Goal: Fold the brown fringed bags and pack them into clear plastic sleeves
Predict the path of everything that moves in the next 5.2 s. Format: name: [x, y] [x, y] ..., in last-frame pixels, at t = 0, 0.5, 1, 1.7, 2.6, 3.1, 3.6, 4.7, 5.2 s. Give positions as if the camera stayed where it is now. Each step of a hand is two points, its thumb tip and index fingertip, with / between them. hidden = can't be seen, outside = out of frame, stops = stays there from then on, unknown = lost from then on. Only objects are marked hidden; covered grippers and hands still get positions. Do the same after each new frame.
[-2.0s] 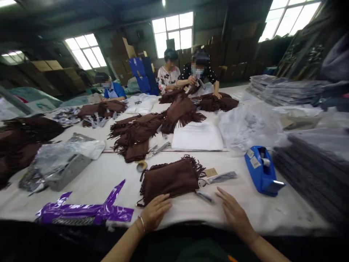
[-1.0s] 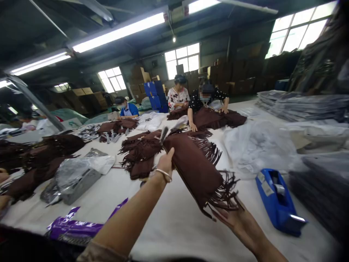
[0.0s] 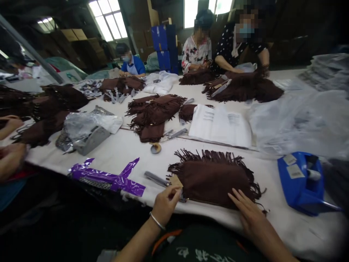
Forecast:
left hand: [183, 192]/[183, 189] [178, 183]/[176, 173] [174, 203]/[174, 198] [188, 192]/[190, 186] [180, 186]/[181, 183] [157, 194]/[158, 189] [202, 211]/[203, 221] [176, 182]/[185, 189] [181, 168]/[191, 166]
right hand: [243, 211]/[229, 193] [181, 181]/[180, 168] [207, 183]/[203, 170] [206, 194]/[200, 184] [196, 200]/[191, 183] [197, 204]/[192, 186] [199, 201]/[193, 187] [208, 191]/[193, 180] [218, 199]/[198, 182]

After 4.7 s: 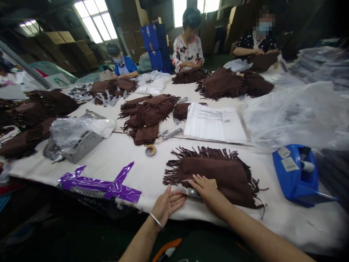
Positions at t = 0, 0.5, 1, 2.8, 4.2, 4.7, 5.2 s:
brown fringed bag: [215, 180] [215, 180] [221, 179] [227, 181] [212, 172] [215, 169] [215, 174]
left hand: [172, 185]/[181, 192] [176, 169]/[187, 167] [199, 173]/[195, 161] [227, 192]/[240, 186] [204, 145]/[212, 153] [216, 181]/[224, 170] [180, 149]/[179, 155]
right hand: [206, 191]/[190, 181] [215, 199]/[195, 183] [206, 205]/[194, 190] unknown

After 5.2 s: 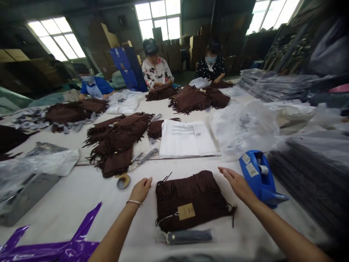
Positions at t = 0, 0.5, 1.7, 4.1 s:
brown fringed bag: [191, 199] [185, 202] [189, 201] [187, 184]
left hand: [154, 178]/[154, 184] [151, 180]/[158, 181] [175, 210]/[181, 199] [181, 154]/[179, 155]
right hand: [224, 171]/[218, 168] [157, 171]/[164, 183] [208, 201]/[199, 190] [221, 164]/[218, 159]

